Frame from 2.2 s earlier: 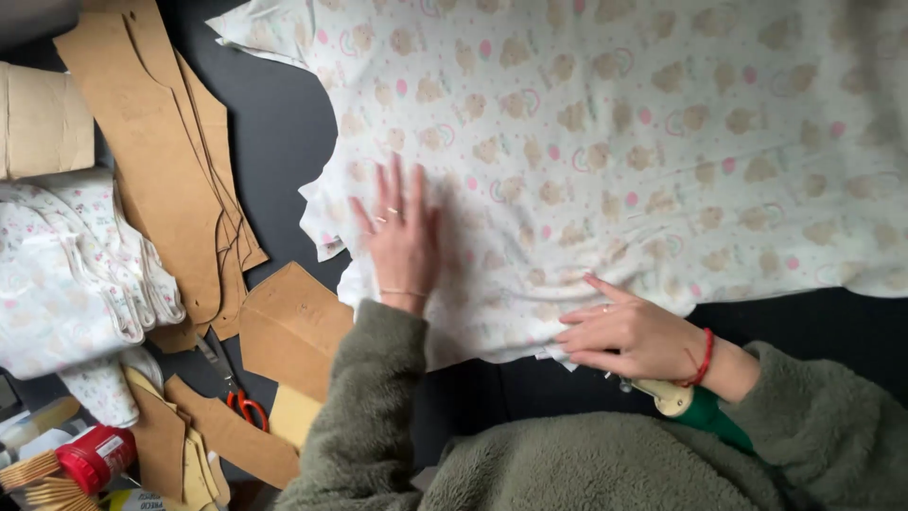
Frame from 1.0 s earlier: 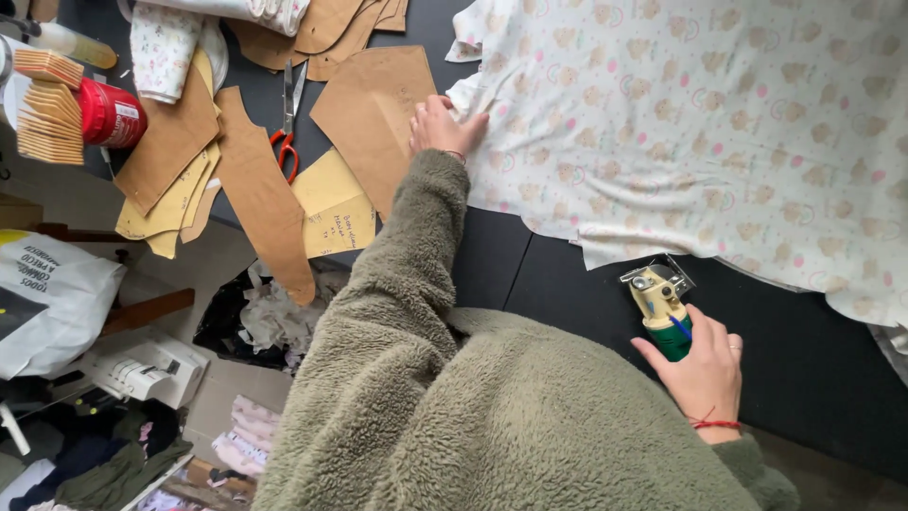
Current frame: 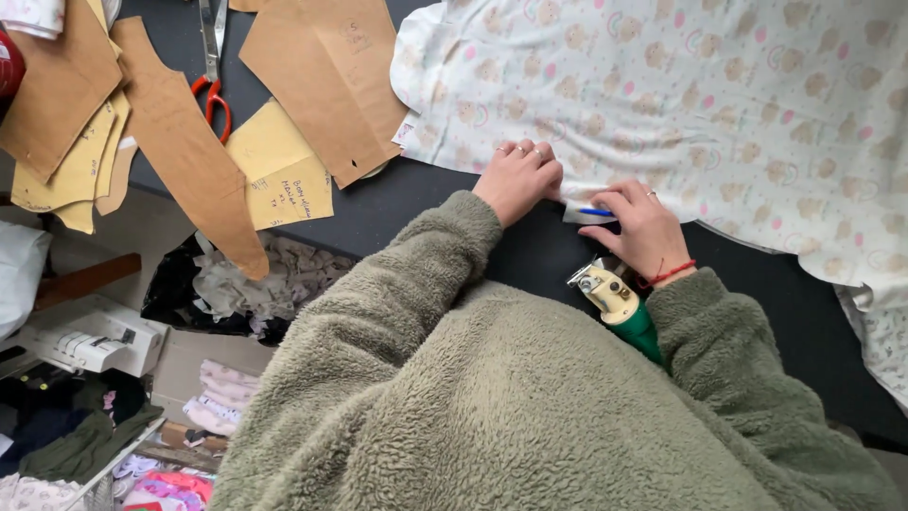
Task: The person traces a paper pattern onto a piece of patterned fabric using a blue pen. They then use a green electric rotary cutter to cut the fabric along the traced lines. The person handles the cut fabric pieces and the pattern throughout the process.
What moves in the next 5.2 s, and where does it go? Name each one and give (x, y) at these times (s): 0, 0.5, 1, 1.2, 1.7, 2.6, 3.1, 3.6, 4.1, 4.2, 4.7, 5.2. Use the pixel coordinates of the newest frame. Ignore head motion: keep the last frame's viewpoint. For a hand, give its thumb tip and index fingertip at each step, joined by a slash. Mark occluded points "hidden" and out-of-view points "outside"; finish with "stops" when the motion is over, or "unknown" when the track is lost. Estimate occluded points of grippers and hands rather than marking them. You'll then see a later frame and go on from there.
white patterned fabric sheet: (667, 106) (643, 118) (643, 123) (644, 124) (642, 125) (669, 96) (674, 82) (713, 81) (697, 81) (697, 81) (552, 79) (648, 100)
blue pen: (597, 213) (630, 174) (637, 174) (635, 178) (623, 194) (583, 221) (695, 195) (746, 211) (757, 204) (771, 223) (642, 193) (633, 207)
left hand: (558, 191)/(551, 175) (548, 190)/(544, 184) (569, 208)/(556, 183) (590, 205)/(581, 194) (520, 182)/(516, 155) (571, 137)/(554, 64) (605, 79)/(609, 5) outside (608, 209)/(633, 155) (592, 220)/(614, 168) (602, 207)/(605, 192) (597, 201)/(580, 195)
right hand: (587, 230)/(596, 203) (620, 181)/(621, 173) (626, 179)/(623, 173) (624, 185)/(620, 173) (607, 204)/(605, 195) (594, 230)/(600, 227) (685, 173)/(662, 169) (730, 189)/(747, 177) (713, 192)/(776, 167) (727, 204)/(787, 187) (602, 206)/(607, 173) (607, 209)/(602, 196)

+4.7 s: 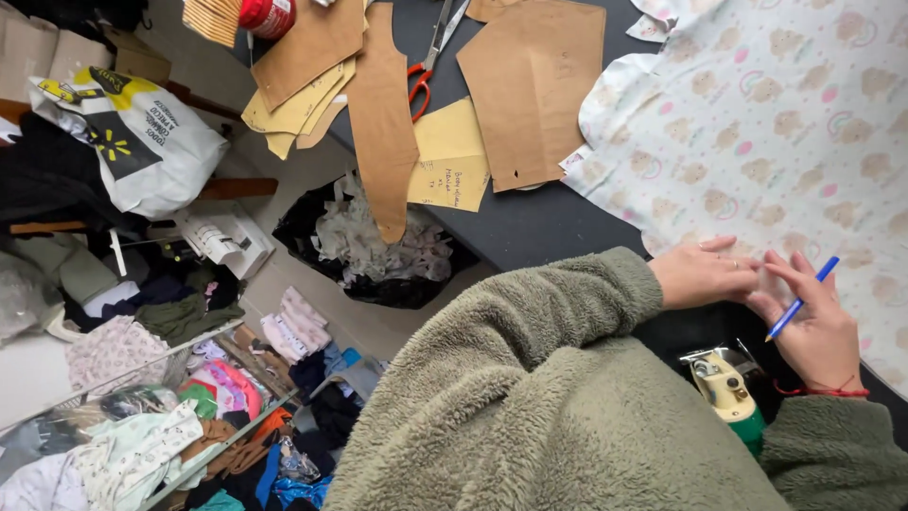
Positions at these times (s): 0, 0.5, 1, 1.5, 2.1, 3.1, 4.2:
white patterned fabric sheet: (766, 156) (871, 208) (858, 218) (843, 221) (847, 228) (845, 213) (846, 172)
blue pen: (802, 298) (781, 309) (797, 297) (789, 297) (801, 289) (771, 302) (711, 280)
left hand: (739, 297)/(748, 284) (743, 289)/(723, 276) (726, 286)/(714, 269) (694, 301)/(689, 288) (694, 295)/(694, 281) (657, 231)/(655, 217) (585, 168)/(567, 142)
right hand: (749, 295)/(768, 265) (750, 300)/(749, 286) (775, 280)/(772, 273) (763, 282)/(759, 267) (773, 272)/(770, 263) (727, 301)/(728, 289) (679, 288)/(686, 276)

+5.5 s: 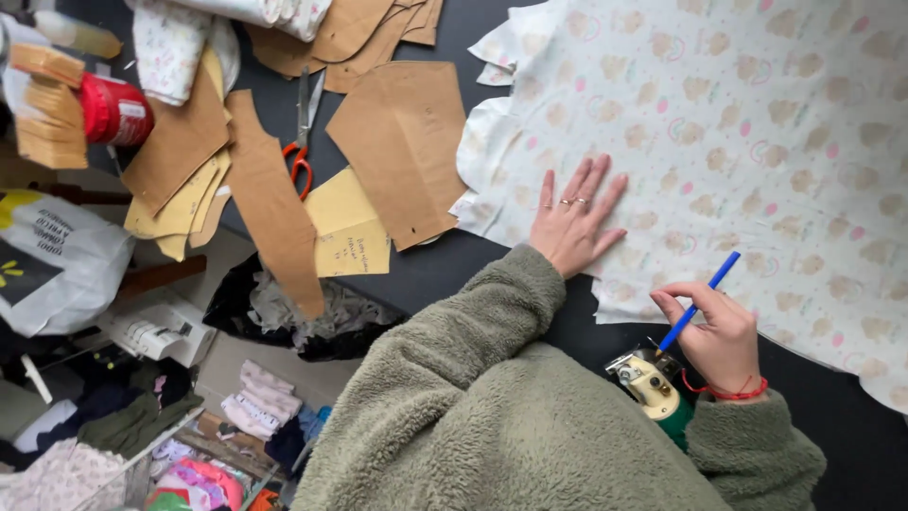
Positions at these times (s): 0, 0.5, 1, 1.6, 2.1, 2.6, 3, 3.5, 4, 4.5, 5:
blue pen: (698, 304) (682, 301) (683, 300) (740, 293) (789, 256) (778, 279) (777, 278) (770, 280) (762, 282) (764, 281) (788, 284)
long foldable brown paper pattern: (272, 203) (263, 201) (265, 192) (226, 126) (648, 180) (665, 182) (663, 180) (658, 183) (652, 179) (649, 181) (642, 186)
left hand: (622, 228)/(620, 168) (330, 214)/(289, 199) (316, 211)/(287, 193) (290, 191)/(290, 154) (596, 259)/(628, 248) (575, 209)/(621, 180) (605, 218)/(624, 179) (609, 224)/(624, 174) (607, 213)/(620, 169) (613, 210)/(633, 169) (588, 219)/(603, 176)
right hand: (655, 297)/(666, 290) (643, 298)/(650, 292) (645, 300)/(648, 294) (692, 281)/(698, 279) (762, 237)/(786, 229) (741, 256)/(780, 251) (740, 257)/(775, 248) (733, 258)/(770, 251) (725, 262)/(761, 256) (727, 264)/(766, 259) (734, 258)/(778, 254)

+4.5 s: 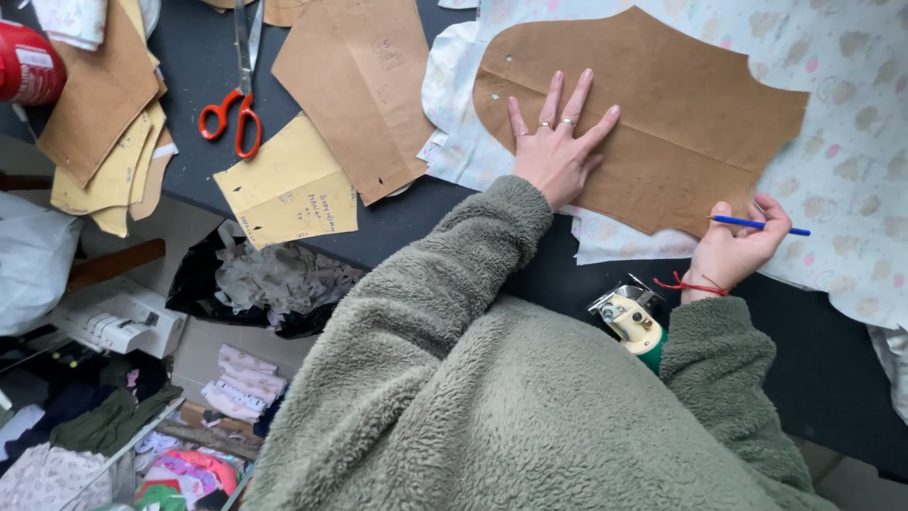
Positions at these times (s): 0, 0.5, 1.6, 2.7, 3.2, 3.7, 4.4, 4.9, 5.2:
blue pen: (759, 226) (789, 230) (551, 115) (525, 124) (521, 127) (495, 70) (555, 13) (692, 8) (704, 38)
left hand: (599, 161)/(620, 112) (571, 173)/(587, 123) (614, 214)/(619, 185) (609, 217)/(622, 178) (598, 215)/(616, 170) (595, 206)/(585, 138) (593, 208)/(583, 131) (598, 209)/(587, 128) (633, 180)/(642, 105)
right hand: (720, 209)/(762, 201) (730, 205)/(779, 198) (547, 143)/(543, 92) (519, 148)/(518, 139) (514, 150)/(513, 139) (486, 91)/(484, 77) (535, 21)/(542, 12) (666, 12)/(678, 7) (683, 32)/(694, 27)

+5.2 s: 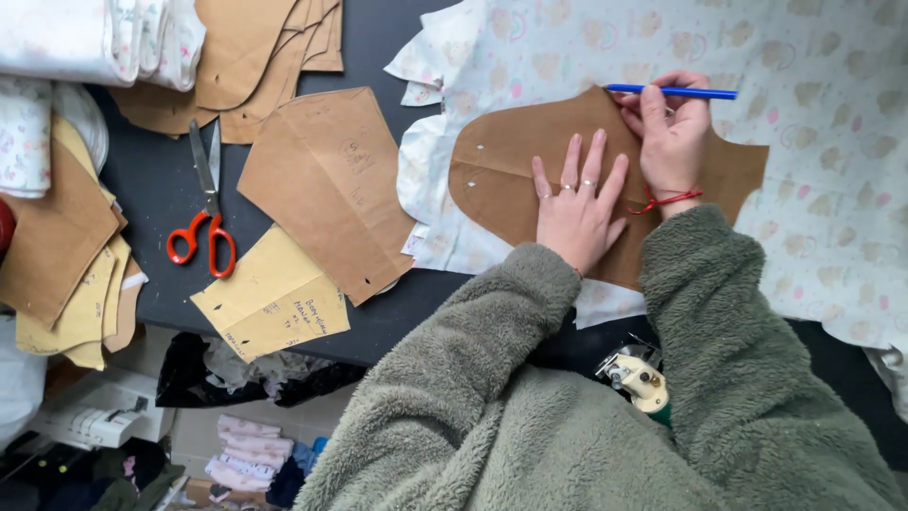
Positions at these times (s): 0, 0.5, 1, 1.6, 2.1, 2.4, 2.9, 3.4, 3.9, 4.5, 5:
blue pen: (670, 91) (791, 135) (826, 175) (852, 217) (830, 254) (807, 311) (794, 338) (767, 274) (783, 273) (698, 283) (641, 281)
left hand: (623, 226)/(620, 157) (659, 208)/(663, 145) (715, 224)/(752, 165) (761, 210)/(769, 199) (736, 255)/(811, 187) (730, 273)/(815, 185) (741, 280)/(804, 184) (689, 268)/(720, 222) (686, 273)/(721, 223) (578, 250)/(596, 203) (564, 265)/(592, 206)
right hand: (649, 87)/(658, 80) (775, 127)/(781, 121) (815, 164)/(813, 160) (849, 206)/(856, 199) (828, 243)/(841, 234) (802, 299)/(814, 287) (788, 325)/(801, 315) (741, 280)/(737, 269) (755, 278)/(753, 271) (677, 283)/(674, 271) (624, 285)/(619, 274)

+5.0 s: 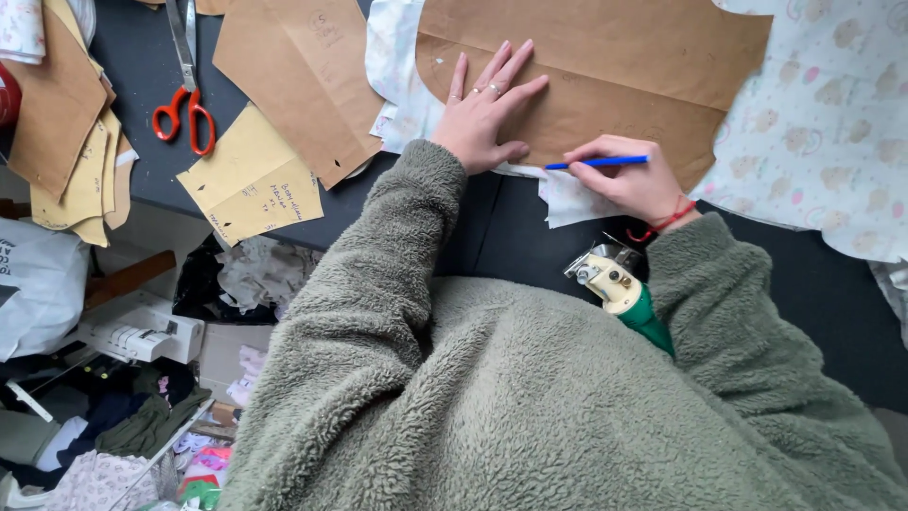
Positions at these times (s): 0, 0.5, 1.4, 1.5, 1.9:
blue pen: (596, 163) (782, 184) (830, 50) (862, 15) (698, 89)
long foldable brown paper pattern: (589, 78) (591, 81) (605, 47) (606, 17) outside
left hand: (520, 155)/(544, 79) (476, 112)/(476, 62) (401, 37)/(374, 14) outside outside
right hand: (577, 168)/(573, 158) (746, 182)/(733, 165) (766, 53)/(792, 47) (790, 11)/(818, 5) outside

